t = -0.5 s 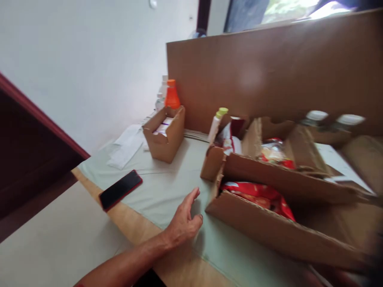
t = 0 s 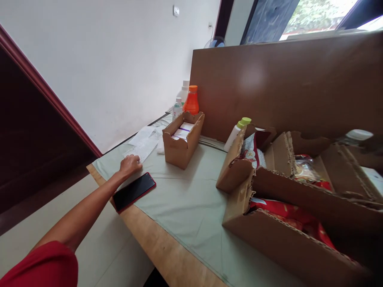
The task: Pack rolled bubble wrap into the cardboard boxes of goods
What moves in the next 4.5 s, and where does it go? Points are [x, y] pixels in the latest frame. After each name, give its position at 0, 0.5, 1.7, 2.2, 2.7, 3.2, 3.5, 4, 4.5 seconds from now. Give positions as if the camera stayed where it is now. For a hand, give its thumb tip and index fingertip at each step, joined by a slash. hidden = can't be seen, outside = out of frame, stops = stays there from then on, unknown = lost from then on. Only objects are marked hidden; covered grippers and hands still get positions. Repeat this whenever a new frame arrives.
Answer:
narrow bubble wrap strip: [142, 151] [181, 201] outside outside outside outside outside outside outside
left hand: [144, 160]/[141, 156] [159, 230]/[163, 236] [225, 282]/[230, 286] [210, 272]/[201, 255] outside/[272, 282] outside outside outside outside

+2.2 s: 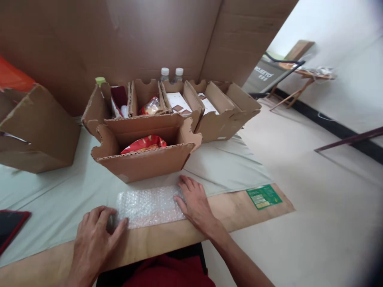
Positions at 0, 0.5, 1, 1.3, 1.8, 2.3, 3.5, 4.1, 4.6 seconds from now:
narrow bubble wrap strip: [150, 206] [174, 229] [166, 217] [165, 209] [167, 212] [166, 213] [181, 223] [186, 148] [190, 149]
left hand: [123, 216]/[116, 212] [146, 195]/[151, 184] [149, 256]/[161, 241] [149, 229]/[149, 204] [148, 236]/[156, 228] [152, 230]/[157, 218] [157, 229]/[159, 210] unknown
right hand: [176, 193]/[175, 187] [186, 259]/[188, 222] [188, 250]/[180, 237] [184, 252]/[176, 239] [173, 227]/[163, 225] [172, 222]/[165, 220] unknown

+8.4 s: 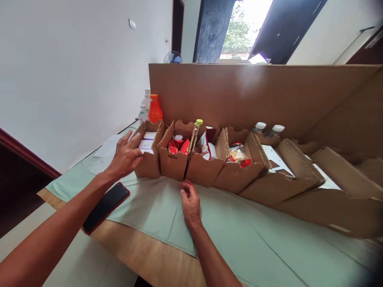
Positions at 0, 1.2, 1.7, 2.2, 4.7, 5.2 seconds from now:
cardboard box of tissue packs: [148, 149] [153, 170] [150, 172] [206, 244] [238, 199] [238, 199]
large bubble wrap sheet: [109, 147] [109, 147] [109, 147] [109, 147] [222, 276] [228, 274]
black phone in red case: [107, 207] [98, 185] [93, 191] stops
small bubble wrap piece: [130, 155] [130, 155] [130, 155] [130, 155] [130, 155] [138, 181]
left hand: [141, 157]/[142, 159] [101, 190]/[94, 175] [127, 149]/[133, 150] [153, 240]/[154, 218] [165, 279]/[180, 283] [137, 177]/[148, 169]
right hand: [182, 189]/[181, 184] [181, 188]/[180, 184] [166, 194]/[171, 182] [266, 277]/[259, 251] unknown

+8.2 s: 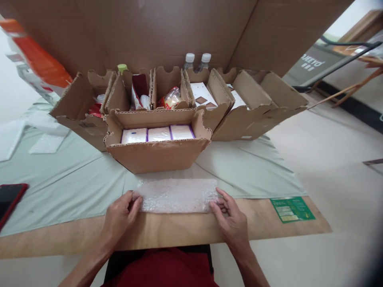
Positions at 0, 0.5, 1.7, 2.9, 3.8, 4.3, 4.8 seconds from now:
large bubble wrap sheet: [176, 196] [177, 196] [177, 198] [176, 197] [175, 212] [169, 189] [180, 186]
left hand: [138, 197]/[134, 205] [138, 194]/[135, 183] [149, 217]/[146, 195] [139, 192]/[137, 193] [135, 204]/[138, 203] [129, 191]/[128, 188] [147, 189]/[153, 189]
right hand: [213, 200]/[215, 189] [211, 201]/[215, 189] [214, 206]/[219, 186] [208, 190]/[210, 191] [182, 205]/[176, 198] [199, 179]/[197, 172] [157, 197]/[153, 181]

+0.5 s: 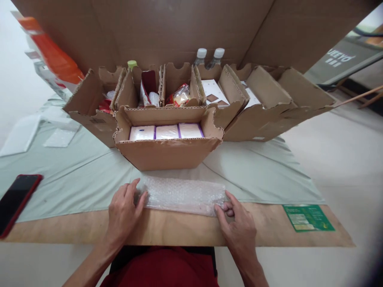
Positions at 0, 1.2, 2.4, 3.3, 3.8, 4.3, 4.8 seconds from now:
large bubble wrap sheet: [183, 196] [183, 198] [182, 197] [181, 212] [175, 188] [186, 186] [179, 188]
left hand: [144, 192]/[142, 181] [154, 215]/[151, 193] [144, 189]/[143, 191] [142, 201]/[144, 201] [135, 188]/[135, 185] [153, 187]/[159, 188] [145, 188]/[149, 186]
right hand: [219, 203]/[223, 191] [221, 209]/[228, 188] [215, 191]/[217, 193] [188, 205]/[182, 198] [207, 180]/[204, 172] [162, 195]/[159, 179] [213, 184]/[210, 172]

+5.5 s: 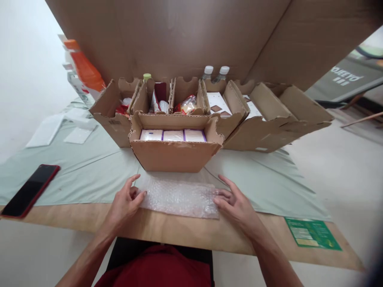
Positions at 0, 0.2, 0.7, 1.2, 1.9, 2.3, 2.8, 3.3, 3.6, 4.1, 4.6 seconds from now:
large bubble wrap sheet: [178, 198] [179, 198] [179, 206] [172, 205] [168, 209] [168, 215] [183, 115] [177, 135] [175, 132] [178, 138] [178, 132]
left hand: [144, 189]/[140, 177] [145, 197]/[146, 193] [134, 213]/[144, 215] [136, 200]/[137, 211] [133, 207]/[137, 212] [132, 214]/[139, 218] [138, 119]/[134, 124] [153, 137]/[146, 143] [142, 124]/[147, 117] [164, 140]/[162, 145] unknown
right hand: [215, 195]/[217, 176] [218, 218]/[210, 207] [236, 222]/[226, 215] [217, 197]/[212, 179] [200, 206]/[202, 203] [201, 216]/[199, 193] [213, 110]/[213, 103] [208, 132]/[207, 135] [209, 130]/[211, 125] [196, 139]/[194, 144] [249, 129]/[242, 131]

